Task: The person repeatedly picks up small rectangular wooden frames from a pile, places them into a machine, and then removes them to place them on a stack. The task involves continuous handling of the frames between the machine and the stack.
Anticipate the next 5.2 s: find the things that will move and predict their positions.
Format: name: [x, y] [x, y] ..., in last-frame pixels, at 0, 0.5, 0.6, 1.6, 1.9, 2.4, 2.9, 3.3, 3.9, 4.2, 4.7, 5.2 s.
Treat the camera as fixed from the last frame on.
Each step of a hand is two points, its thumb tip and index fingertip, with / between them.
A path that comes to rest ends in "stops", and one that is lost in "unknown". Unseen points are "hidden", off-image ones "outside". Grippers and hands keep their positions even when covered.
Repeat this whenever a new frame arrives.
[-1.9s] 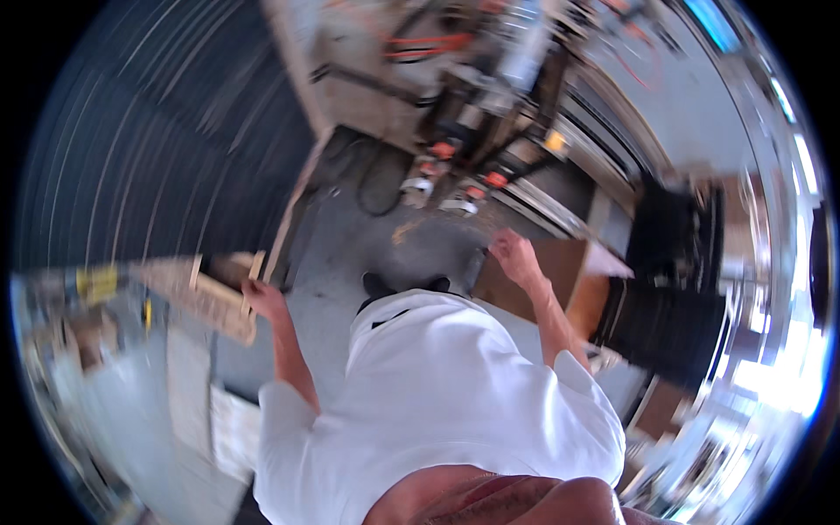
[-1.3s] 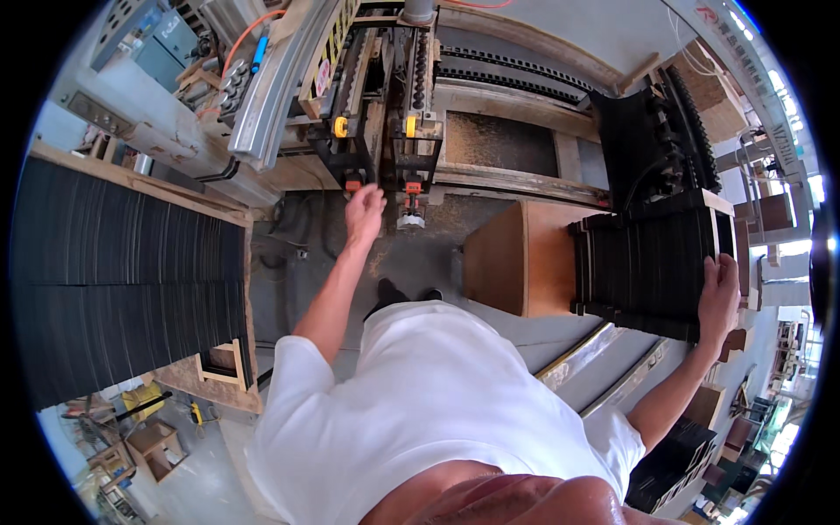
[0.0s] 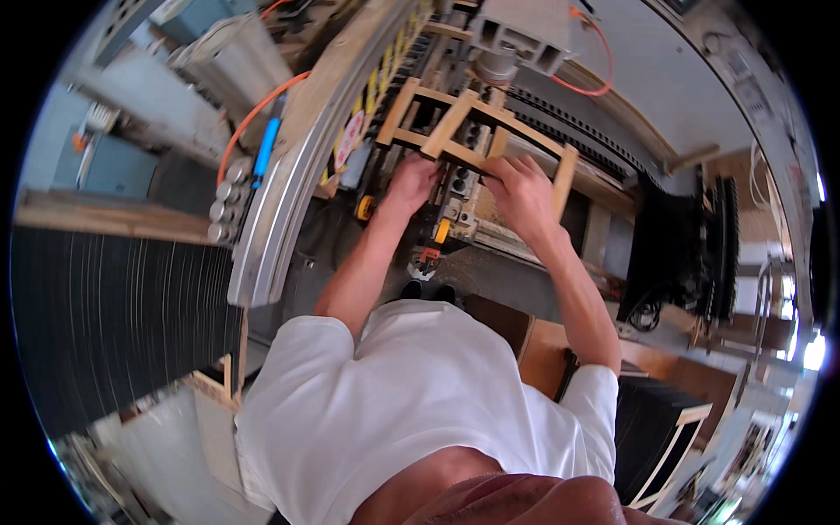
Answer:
small rectangular wooden frame: [430, 125] [431, 166] [425, 196] [315, 298] [339, 287] [357, 278] [353, 301] [325, 328] [245, 409] [208, 381] [203, 372] [200, 379]
small rectangular wooden frame: [504, 154] [454, 132] [452, 118] [456, 48] [453, 46] [448, 48] [446, 44] [456, 52] stops
left hand: [432, 157]/[438, 151] [417, 178]/[419, 170] [405, 200]/[408, 189] [315, 310]/[318, 305] [329, 302]/[334, 299] [350, 290]/[353, 288] [357, 308]/[358, 305] [337, 323]/[337, 319] [251, 419]/[249, 414] [208, 395]/[209, 391] [213, 368]/[209, 368] [235, 368]/[224, 360]
right hand: [493, 182]/[491, 168] [446, 157]/[442, 142] [444, 141]/[440, 128] [450, 65]/[445, 59] [448, 61]/[443, 58] [444, 63]/[438, 59] [445, 63]/[442, 60] [447, 58]/[448, 54] [414, 76]/[421, 68] [359, 286]/[356, 284] [417, 353]/[415, 351] [399, 352]/[401, 350]

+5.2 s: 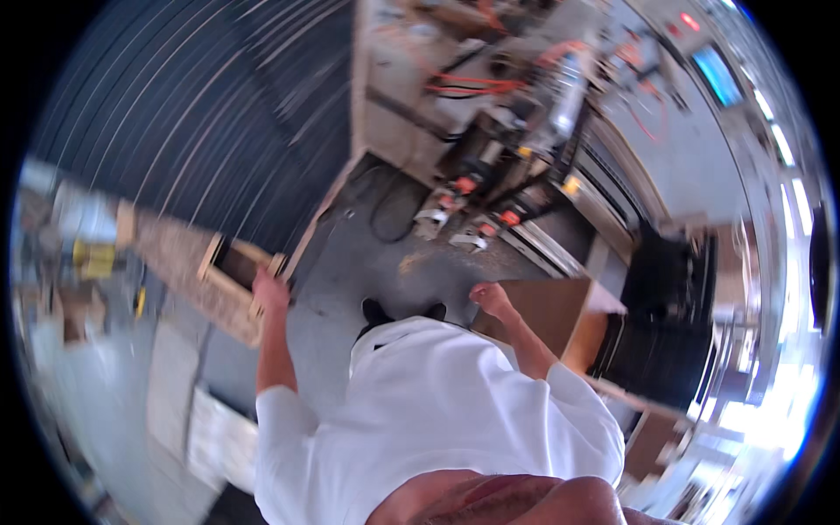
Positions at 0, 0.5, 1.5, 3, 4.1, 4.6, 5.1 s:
small rectangular wooden frame: [240, 272] [260, 278] [266, 272] stops
small rectangular wooden frame: [579, 81] [579, 81] [579, 81] [578, 139] [471, 244] [471, 239] [467, 256]
small rectangular wooden frame: [709, 370] [709, 370] [710, 339] [577, 139] [573, 75] stops
small rectangular wooden frame: hidden hidden [686, 336] [469, 270] stops
left hand: [276, 279]/[263, 266] [275, 268]/[254, 251] [573, 103]/[571, 113] [554, 148]/[556, 144] [443, 264]/[438, 260] [446, 256]/[442, 254] [448, 271]/[441, 269]
right hand: [473, 296]/[473, 295] [579, 307]/[584, 300] [699, 362]/[706, 354] [576, 164]/[580, 157] [568, 88]/[567, 83] [570, 85]/[567, 78] [565, 81]/[564, 76]

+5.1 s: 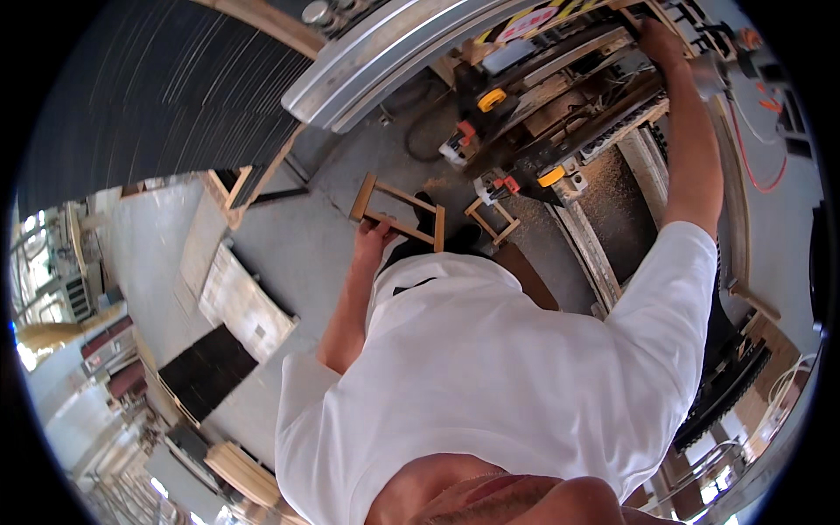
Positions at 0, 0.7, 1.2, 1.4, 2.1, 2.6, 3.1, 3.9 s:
small rectangular wooden frame: [399, 214] [419, 222] [371, 250] [344, 264] [161, 308] [156, 219] [127, 218] [166, 214]
small rectangular wooden frame: [652, 24] [651, 20] [648, 20] [653, 27] [623, 21] hidden hidden hidden
left hand: [387, 220]/[387, 215] [388, 223]/[389, 220] [377, 222]/[378, 218] [375, 218]/[373, 213] [225, 246]/[223, 240] [220, 182]/[219, 180] [245, 181]/[233, 172] [301, 212]/[298, 200]
right hand: [644, 34]/[645, 27] [644, 35]/[640, 28] [638, 28]/[639, 26] [646, 32]/[645, 27] [604, 18]/[613, 17] [436, 260]/[438, 256] [429, 286]/[429, 287] [408, 291]/[412, 289]

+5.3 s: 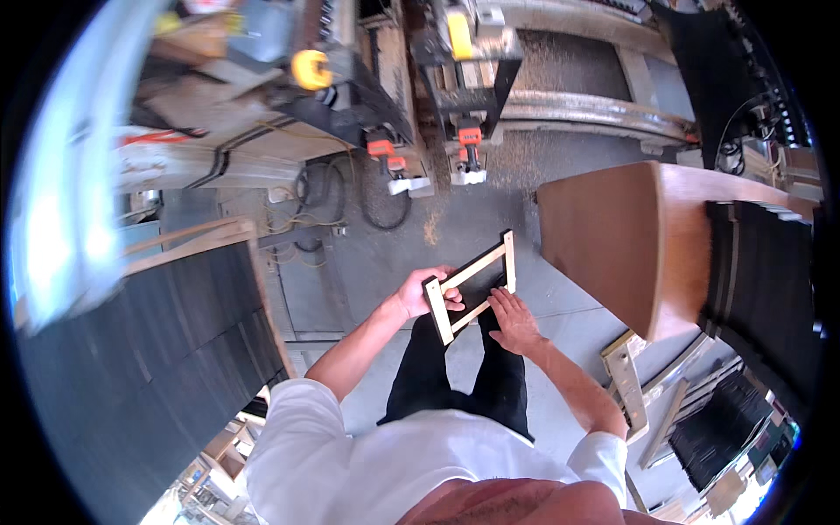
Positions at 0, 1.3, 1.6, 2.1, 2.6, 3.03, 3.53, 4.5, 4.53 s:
small rectangular wooden frame: hidden outside outside hidden outside [317, 154] [336, 196] [347, 209] [348, 215]
small rectangular wooden frame: [471, 286] outside outside outside outside outside outside outside outside
left hand: [443, 272]/[460, 273] outside outside outside [384, 80]/[394, 65] [389, 238]/[396, 215] [379, 274]/[384, 253] [372, 265]/[379, 252] [371, 267]/[378, 253]
right hand: [496, 330]/[493, 299] [621, 15]/outside outside outside outside outside outside outside outside

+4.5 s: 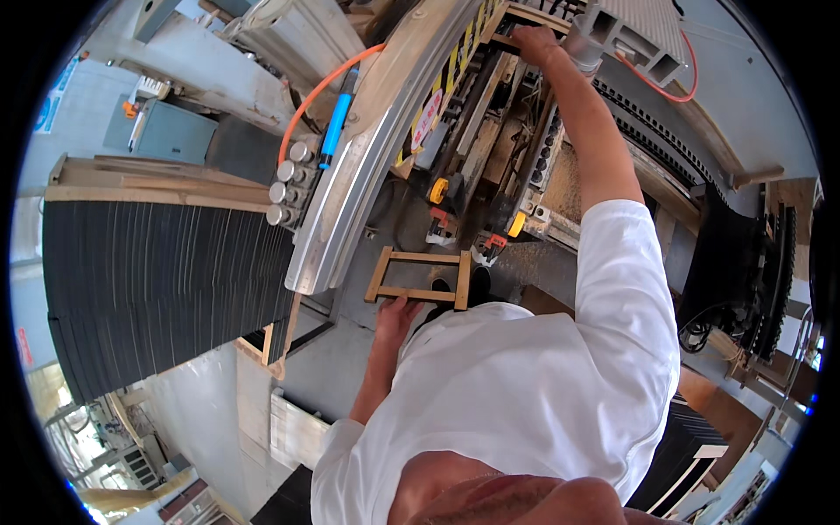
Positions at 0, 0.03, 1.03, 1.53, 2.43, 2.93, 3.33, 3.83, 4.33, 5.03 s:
small rectangular wooden frame: [419, 277] [417, 280] [413, 289] [382, 302] [241, 384] [237, 350] [227, 360] [246, 353] stops
small rectangular wooden frame: [532, 29] [529, 30] [520, 30] [517, 34] hidden hidden hidden [538, 46] stops
left hand: [402, 297]/[409, 291] [401, 297]/[408, 292] [411, 301]/[415, 297] [391, 316]/[390, 310] [248, 382]/[249, 374] [251, 329]/[254, 332] [283, 342]/[267, 334] [278, 334]/[263, 324] [407, 313]/[406, 301] [533, 83]/[532, 84]
right hand: [525, 46]/[518, 41] [526, 46]/[518, 42] [530, 51]/[518, 35] [530, 56]/[522, 38] [412, 285]/[410, 269] [479, 365]/[484, 365] [450, 359]/[450, 356] [498, 383]/[506, 370] [666, 487]/[677, 486] [660, 494]/[674, 488]

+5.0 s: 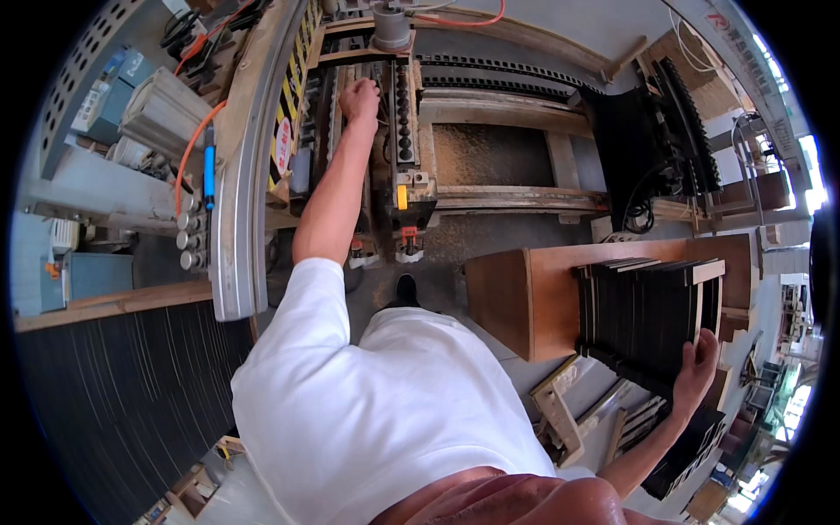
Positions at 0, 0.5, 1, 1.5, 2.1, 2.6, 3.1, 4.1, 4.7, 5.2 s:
small rectangular wooden frame: [357, 43] [349, 53] [365, 59] [363, 117] [363, 123] [357, 213] [342, 300] [333, 300] [348, 286] [350, 281]
small rectangular wooden frame: [709, 312] [704, 312] [753, 325] [438, 124] [367, 109] [363, 93] [356, 83] [350, 42] [348, 55] [363, 71]
left hand: [369, 78]/[369, 80] [354, 52]/[359, 55] [352, 63]/[361, 60] [375, 143]/[378, 136] [369, 148]/[373, 138] [364, 243]/[362, 228] [353, 329]/[351, 314] [344, 320]/[345, 315] [350, 309]/[352, 305] [352, 304]/[354, 301]
right hand: [691, 346]/[701, 331] [690, 346]/[703, 332] [719, 340]/[743, 324] [446, 173]/[440, 143] [384, 147]/[369, 125] [374, 122]/[359, 105] [363, 104]/[356, 98] [353, 55]/[349, 54] [339, 57]/[335, 54] [338, 60]/[330, 58]

